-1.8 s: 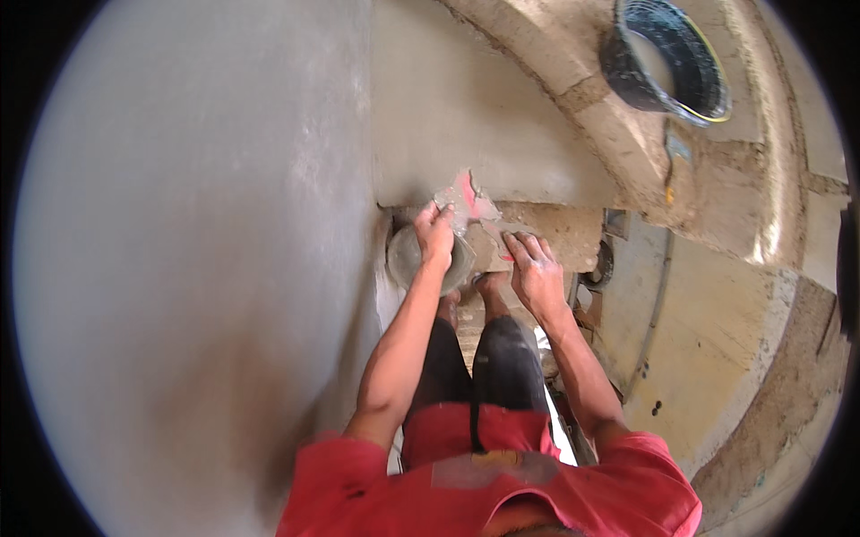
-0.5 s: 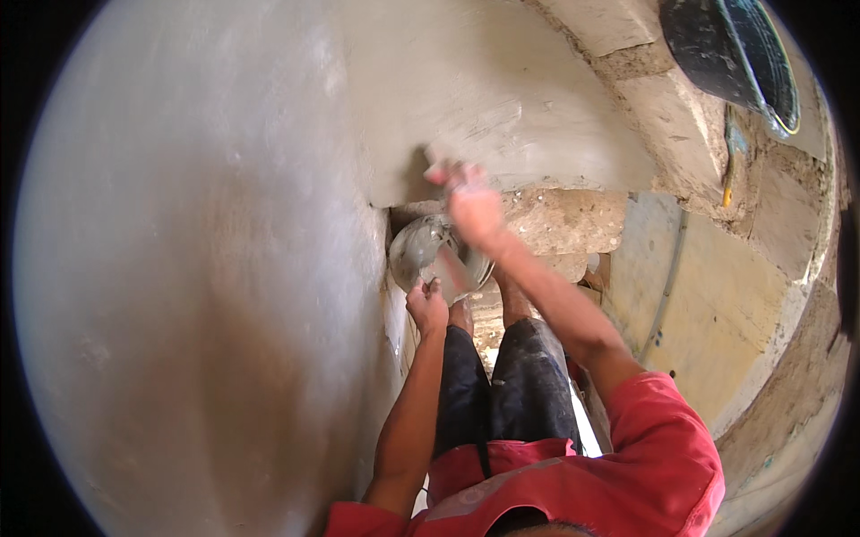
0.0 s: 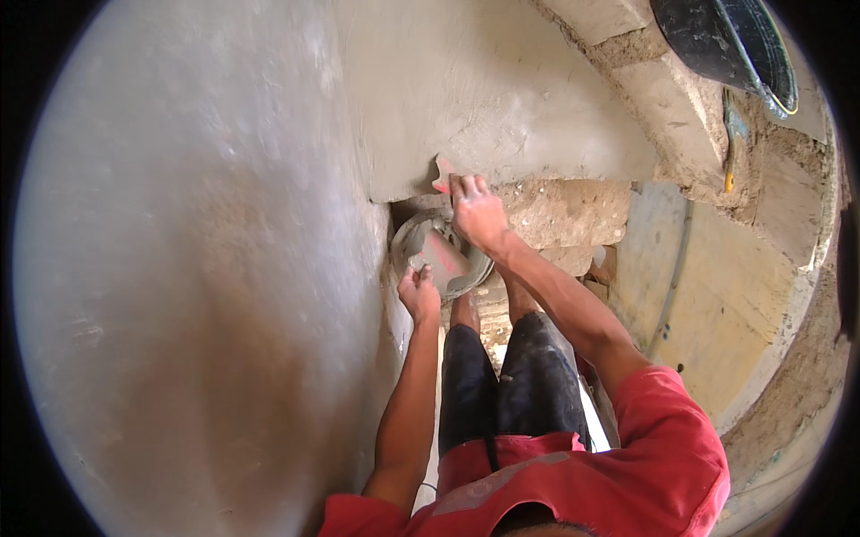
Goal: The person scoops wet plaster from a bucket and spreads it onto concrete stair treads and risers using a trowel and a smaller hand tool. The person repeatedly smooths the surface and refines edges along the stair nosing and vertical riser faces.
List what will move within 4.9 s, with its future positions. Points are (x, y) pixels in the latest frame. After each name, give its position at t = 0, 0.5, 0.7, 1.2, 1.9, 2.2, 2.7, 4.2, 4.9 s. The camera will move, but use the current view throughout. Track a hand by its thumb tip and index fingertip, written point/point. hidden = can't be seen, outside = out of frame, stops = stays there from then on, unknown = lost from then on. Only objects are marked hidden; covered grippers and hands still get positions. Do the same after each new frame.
red plastic plaster scraper: (441, 258) (441, 261) (441, 259) (464, 199) (467, 156) (486, 172) (463, 209) (452, 289) (444, 279)
red plastic plaster scraper: (447, 173) (441, 158) (447, 179) (519, 165) (546, 180) (524, 151) (593, 116) (512, 150) (456, 166)
left hand: (426, 266)/(427, 263) (429, 269)/(428, 265) (428, 265)/(428, 262) (441, 200)/(444, 185) (443, 158)/(443, 141) (471, 168)/(474, 154) (445, 211)/(448, 198) (437, 293)/(437, 286) (424, 285)/(421, 281)
right hand: (467, 205)/(458, 183) (454, 185)/(446, 161) (458, 198)/(457, 180) (542, 192)/(531, 175) (566, 204)/(557, 178) (553, 173)/(538, 148) (596, 132)/(593, 121) (507, 173)/(514, 155) (468, 192)/(465, 184)

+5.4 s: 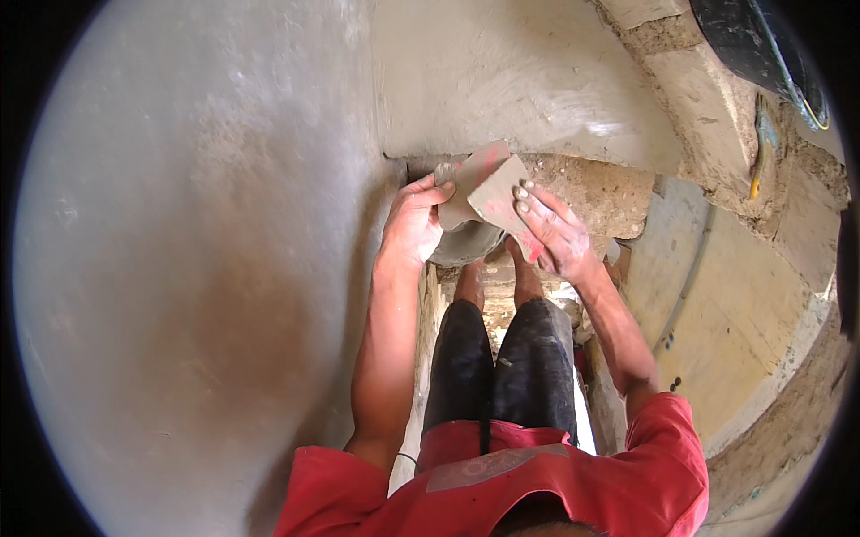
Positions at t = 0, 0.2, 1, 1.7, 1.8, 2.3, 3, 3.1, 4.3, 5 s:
red plastic plaster scraper: (466, 181) (465, 197) (496, 184) (462, 203) (458, 206) (460, 211) (432, 252) (431, 253) (436, 279) (497, 146)
red plastic plaster scraper: (507, 201) (521, 202) (573, 87) (608, 92) (617, 99) (530, 82) (481, 209) (476, 213) (437, 224) (574, 125)
left hand: (450, 184)/(459, 168) (436, 194)/(440, 174) (476, 185)/(480, 169) (438, 208)/(438, 195) (434, 210)/(435, 198) (439, 213)/(441, 201) (424, 257)/(422, 252) (422, 258)/(420, 254) (424, 281)/(423, 274) (471, 138)/(473, 126)
right hand: (532, 234)/(521, 203) (536, 225)/(532, 198) (592, 95)/(580, 94) (620, 106)/(614, 99) (632, 112)/(624, 107) (525, 107)/(535, 95) (489, 209)/(494, 202) (484, 218)/(491, 213) (454, 228)/(449, 226) (600, 165)/(591, 140)

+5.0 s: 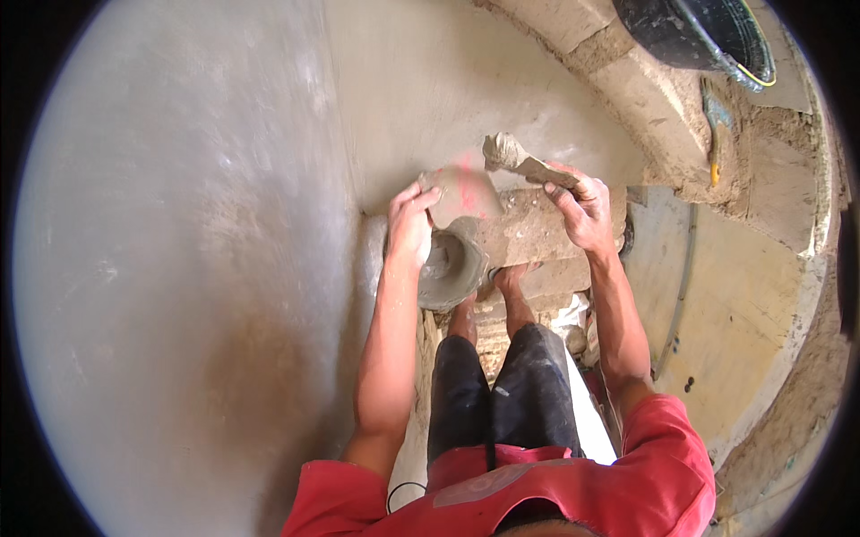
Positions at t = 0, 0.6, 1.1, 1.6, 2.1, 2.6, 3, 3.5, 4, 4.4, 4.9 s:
red plastic plaster scraper: (460, 192) (486, 121) (457, 105) (483, 99) (455, 105) (415, 163) (391, 166) (394, 165) (393, 161) (393, 167) (399, 175)
red plastic plaster scraper: (521, 161) (529, 116) (576, 159) (522, 130) (528, 60) (505, 59) (433, 151) (524, 95) (551, 79) (469, 63) (430, 96)
left hand: (435, 189)/(437, 177) (462, 119)/(465, 102) (437, 113)/(431, 101) (469, 108)/(467, 95) (438, 107)/(440, 102) (400, 165)/(401, 163) (377, 172)/(378, 173) (377, 169)/(380, 166) (380, 167)/(380, 164) (378, 173)/(378, 172) (384, 181)/(385, 183)
right hand: (551, 192)/(538, 171) (560, 143)/(544, 120) (590, 195)/(585, 170) (555, 158)/(541, 132) (537, 76)/(540, 72) (502, 78)/(504, 67) (433, 177)/(433, 148) (520, 120)/(523, 95) (540, 101)/(541, 90) (477, 82)/(477, 77) (442, 105)/(438, 96)

